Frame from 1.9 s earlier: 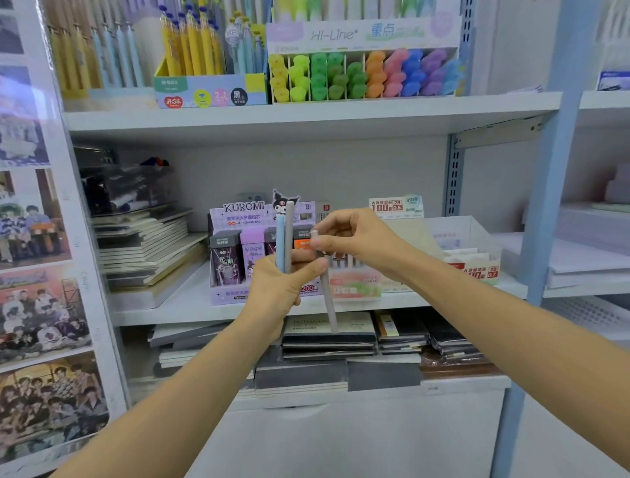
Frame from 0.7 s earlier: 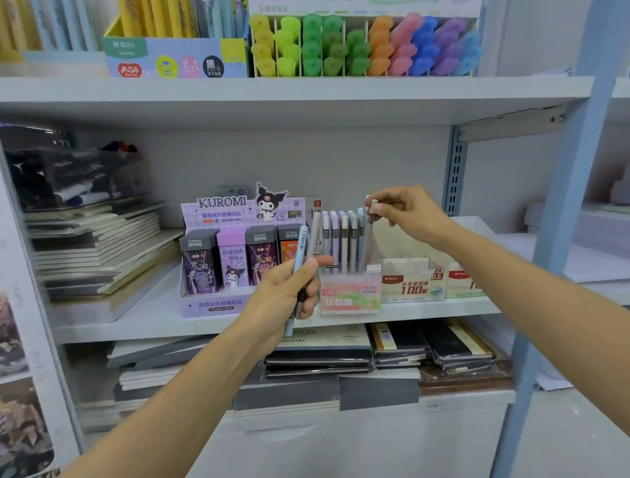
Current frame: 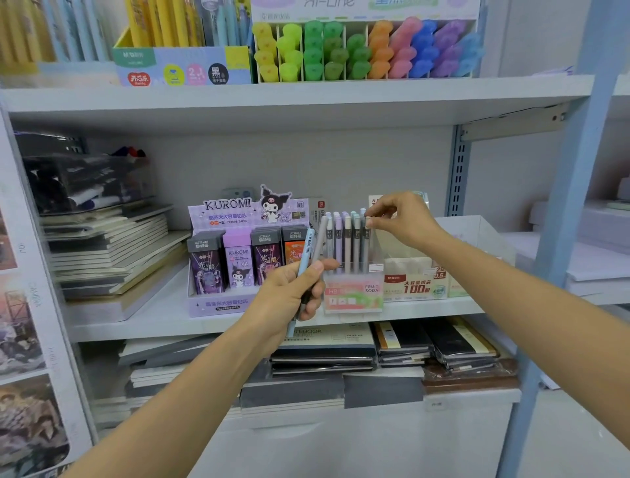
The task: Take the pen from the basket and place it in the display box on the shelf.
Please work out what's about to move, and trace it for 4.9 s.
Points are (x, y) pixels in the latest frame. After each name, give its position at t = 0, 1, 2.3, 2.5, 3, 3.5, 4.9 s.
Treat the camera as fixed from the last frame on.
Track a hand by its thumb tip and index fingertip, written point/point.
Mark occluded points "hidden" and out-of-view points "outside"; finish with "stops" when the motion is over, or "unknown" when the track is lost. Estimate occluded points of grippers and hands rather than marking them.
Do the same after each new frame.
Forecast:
light gray pen: (314, 261) (320, 260) (328, 247) (328, 248) hidden hidden hidden
light blue pen: (301, 276) (267, 256) (277, 284) (281, 283) (317, 271) (328, 286) (345, 248)
left hand: (322, 263)/(337, 265) (311, 249)/(315, 244) (291, 280)/(294, 280) (292, 285)/(294, 286) (311, 288)/(308, 264) (330, 269)/(328, 258) (324, 305)/(332, 259)
right hand: (366, 220)/(366, 212) (343, 284)/(340, 289) (333, 221)/(332, 213) (325, 230)/(326, 222) (352, 252)/(344, 245) (330, 244)/(325, 236) (348, 225)/(343, 213)

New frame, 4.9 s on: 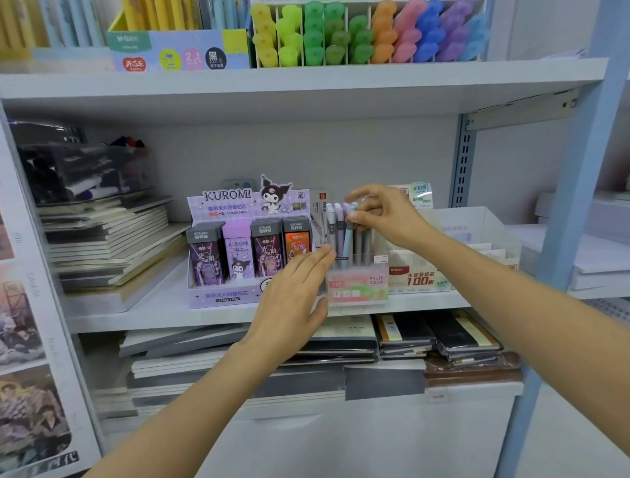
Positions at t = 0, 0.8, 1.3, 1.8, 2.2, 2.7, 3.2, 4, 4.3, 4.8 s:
lilac pen: hidden outside outside outside outside outside outside (256, 444) (247, 381) (254, 257)
white-gray pen: hidden outside outside outside outside outside outside (267, 433) (262, 366) (270, 254)
gray pen: hidden hidden hidden hidden hidden hidden outside outside (271, 433) (277, 317)
lavender-blue pen: hidden hidden outside outside outside outside outside (308, 472) (318, 368) (364, 210)
pinkish-gray pen: hidden hidden hidden hidden hidden hidden outside (261, 447) (256, 380) (263, 263)
left hand: (325, 297)/(334, 250) outside outside outside outside outside outside (275, 454)/(277, 477) (274, 384)/(280, 395) (292, 270)/(293, 284)
right hand: (349, 215)/(345, 203) outside outside outside outside outside outside (333, 462)/(319, 446) (343, 349)/(332, 345) (381, 188)/(375, 190)

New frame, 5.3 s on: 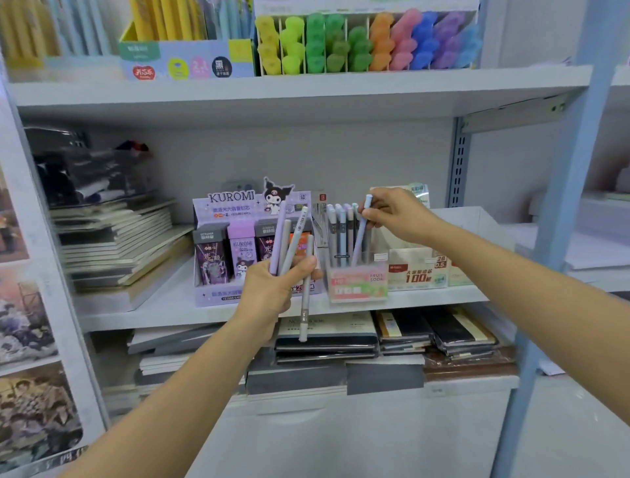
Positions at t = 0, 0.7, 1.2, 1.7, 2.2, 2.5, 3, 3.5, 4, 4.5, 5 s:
lilac pen: (278, 241) (269, 243) (288, 251) (288, 236) (289, 250) (287, 249) (291, 252) (286, 252) (276, 241) (297, 240) (315, 247)
white-gray pen: (293, 243) (281, 243) (306, 248) (312, 234) (313, 248) (312, 250) (316, 252) (334, 253) (332, 266) (341, 275) (380, 212)
gray pen: (306, 294) (314, 278) (355, 249) (383, 211) (372, 229) (369, 229) (367, 241) hidden hidden hidden hidden
pinkish-gray pen: (285, 248) (275, 248) (296, 257) (295, 242) (295, 254) (293, 255) (297, 257) (289, 265) (285, 259) (305, 251) (318, 263)
left hand: (313, 256)/(309, 262) (302, 248)/(300, 255) (320, 261)/(316, 270) (308, 241)/(311, 257) (309, 256)/(307, 270) (308, 257)/(307, 271) (313, 258)/(307, 275) (309, 255)/(319, 266) (319, 257)/(317, 253) (332, 255)/(328, 259) (319, 254)/(336, 257)
right hand: (362, 212)/(363, 216) (339, 263)/(343, 255) (376, 238)/(369, 231) (397, 186)/(393, 173) (373, 207)/(368, 188) (368, 207)/(365, 200) (357, 215)/(358, 205) (366, 228)/(358, 225) (349, 284)/(335, 291) (335, 233)/(328, 228) (395, 181)/(390, 179)

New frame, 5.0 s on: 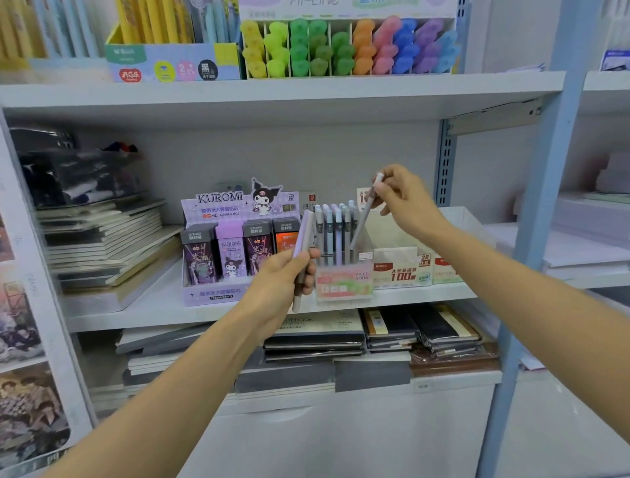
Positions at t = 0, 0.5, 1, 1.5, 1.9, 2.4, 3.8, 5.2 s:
lilac pen: (300, 246) (311, 245) (315, 250) (261, 229) (263, 233) (279, 235) (279, 259) (351, 213)
white-gray pen: (365, 212) (357, 233) hidden hidden hidden hidden hidden hidden
pinkish-gray pen: (303, 262) (316, 255) (317, 260) (314, 247) (301, 266) (299, 254) hidden hidden
left hand: (305, 253)/(321, 256) (314, 256)/(330, 255) (317, 261)/(332, 265) (273, 249)/(286, 243) (282, 245)/(288, 244) (282, 246)/(291, 249) (281, 261)/(281, 259) (323, 282)/(323, 244)
right hand: (379, 182)/(374, 180) (358, 207)/(357, 201) (333, 216)/(333, 208) (350, 249)/(346, 254) (320, 283)/(316, 287) (307, 226)/(296, 225) (316, 248)/(307, 242) (364, 186)/(358, 181)

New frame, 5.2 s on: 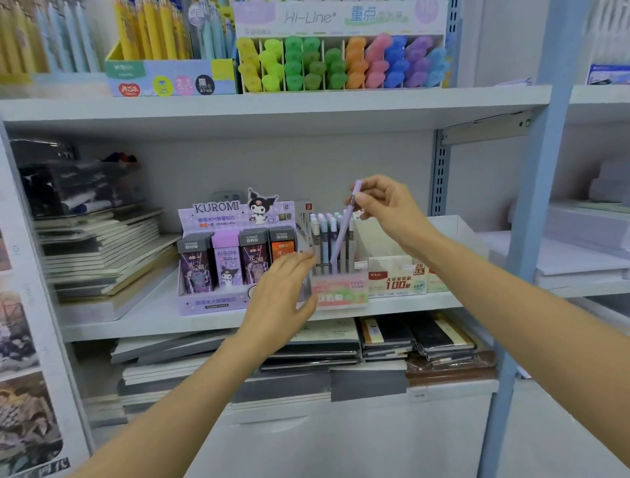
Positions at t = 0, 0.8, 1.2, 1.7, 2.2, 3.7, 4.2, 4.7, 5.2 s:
lilac pen: (345, 223) (331, 236) (325, 243) (323, 249) hidden hidden hidden hidden hidden
left hand: (317, 291)/(317, 253) (311, 291)/(315, 255) (312, 291)/(316, 255) (300, 324)/(306, 291) outside outside outside outside outside
right hand: (357, 197)/(352, 191) (337, 216)/(332, 208) (328, 227)/(320, 216) (328, 253)/(320, 250) outside outside outside outside outside

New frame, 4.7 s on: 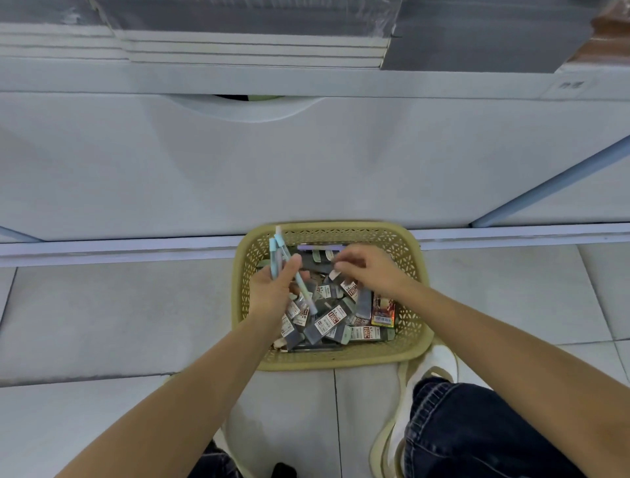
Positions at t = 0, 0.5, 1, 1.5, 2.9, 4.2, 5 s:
mint blue pen: (274, 265) (278, 266) (305, 259) (371, 280) (356, 168) hidden hidden
beige pen: (280, 258) (285, 256) (312, 251) (377, 276) (361, 156) hidden hidden
mint blue pen: (295, 273) (290, 263) (315, 256) (382, 279) (386, 166) hidden hidden
purple and yellow pen: (323, 247) (324, 255) (385, 223) (417, 260) (432, 219) hidden hidden
purple gradient pen: hidden hidden (397, 281) (397, 281) (384, 215) hidden hidden
left hand: (298, 257)/(301, 267) (292, 260)/(295, 273) (326, 261)/(316, 275) (379, 286)/(371, 296) (410, 168)/(413, 177) unknown
right hand: (335, 267)/(330, 264) (340, 261)/(342, 248) (396, 233)/(392, 234) (412, 271)/(417, 267) (423, 217)/(419, 224) unknown

